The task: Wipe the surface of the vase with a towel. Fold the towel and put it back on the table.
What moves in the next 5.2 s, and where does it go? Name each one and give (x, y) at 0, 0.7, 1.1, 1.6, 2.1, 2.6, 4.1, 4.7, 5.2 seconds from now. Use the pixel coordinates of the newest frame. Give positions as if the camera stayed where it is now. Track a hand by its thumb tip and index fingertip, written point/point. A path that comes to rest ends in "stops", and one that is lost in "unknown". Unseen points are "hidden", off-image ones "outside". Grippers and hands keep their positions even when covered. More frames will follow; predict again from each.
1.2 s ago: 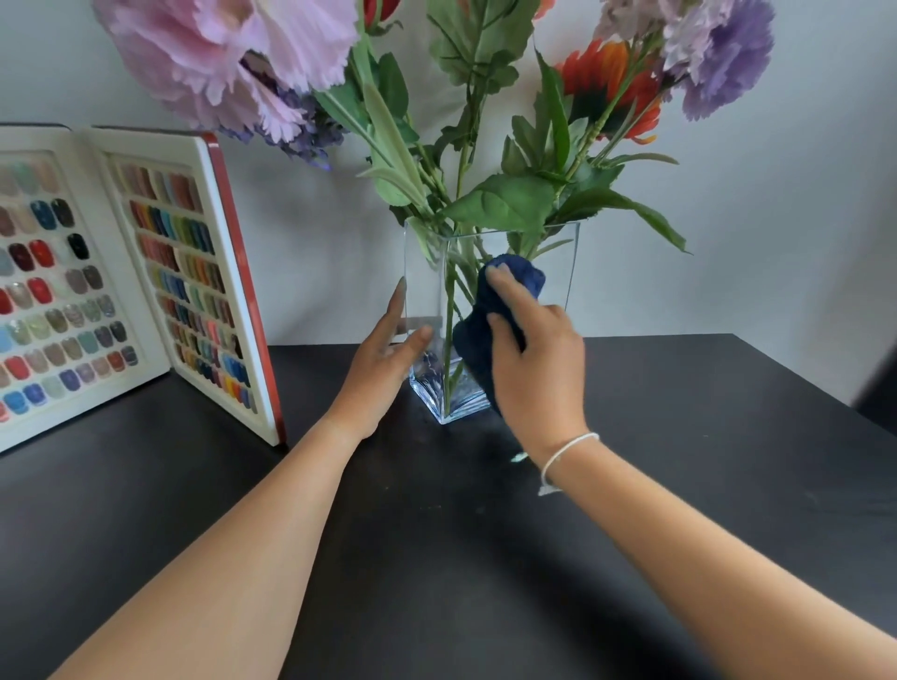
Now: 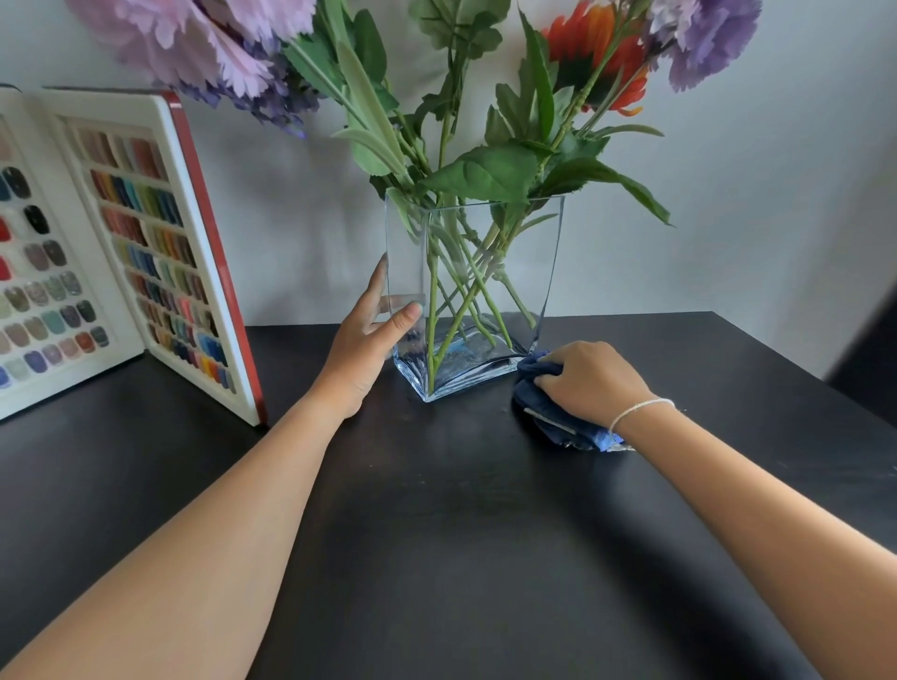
blue towel: (561, 412) (492, 430) (474, 454) (568, 402) (561, 382) (569, 400) (694, 669) hidden outside
left hand: (425, 302)/(383, 255) (423, 299)/(386, 253) (423, 303)/(386, 251) (447, 325)/(381, 252) (428, 316)/(391, 255) (428, 317)/(402, 267) (726, 444)/(757, 450) unknown
right hand: (542, 369)/(533, 371) (477, 382)/(486, 391) (444, 406)/(424, 403) (562, 339)/(541, 347) (561, 314)/(536, 314) (565, 329)/(545, 334) (868, 536)/(834, 397) outside/(795, 517) outside/(762, 562)

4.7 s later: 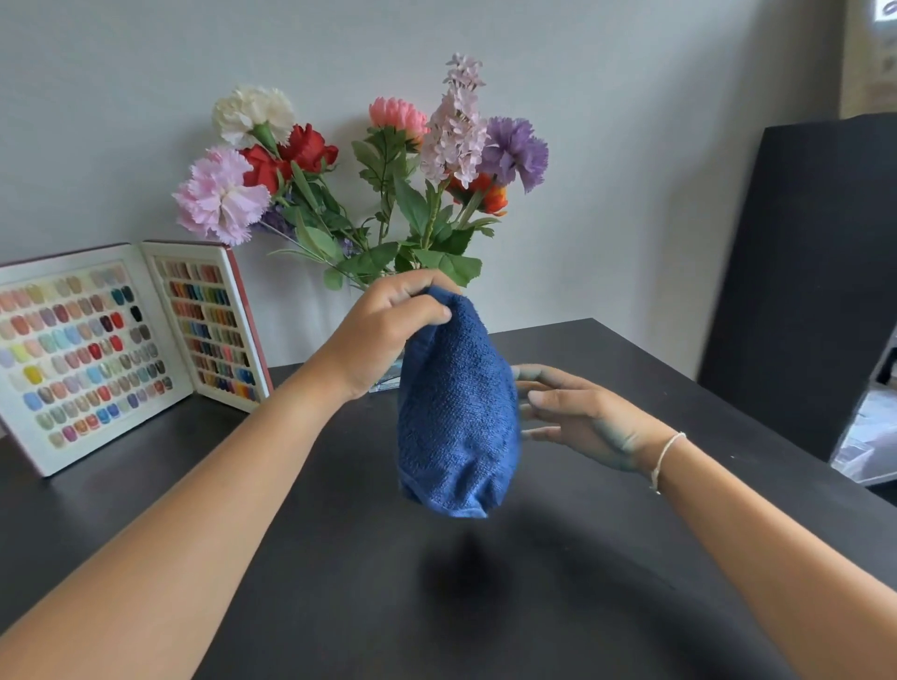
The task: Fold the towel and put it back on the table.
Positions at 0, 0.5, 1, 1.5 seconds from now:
blue towel: (457, 409) (487, 429) (519, 400) (729, 395)
left hand: (448, 311)/(469, 321) (471, 329)/(495, 335) (486, 330)/(502, 322) (638, 352)/(659, 344)
right hand: (524, 404)/(494, 381) (518, 422)/(488, 403) (604, 359)/(608, 354) (793, 287)/(786, 272)

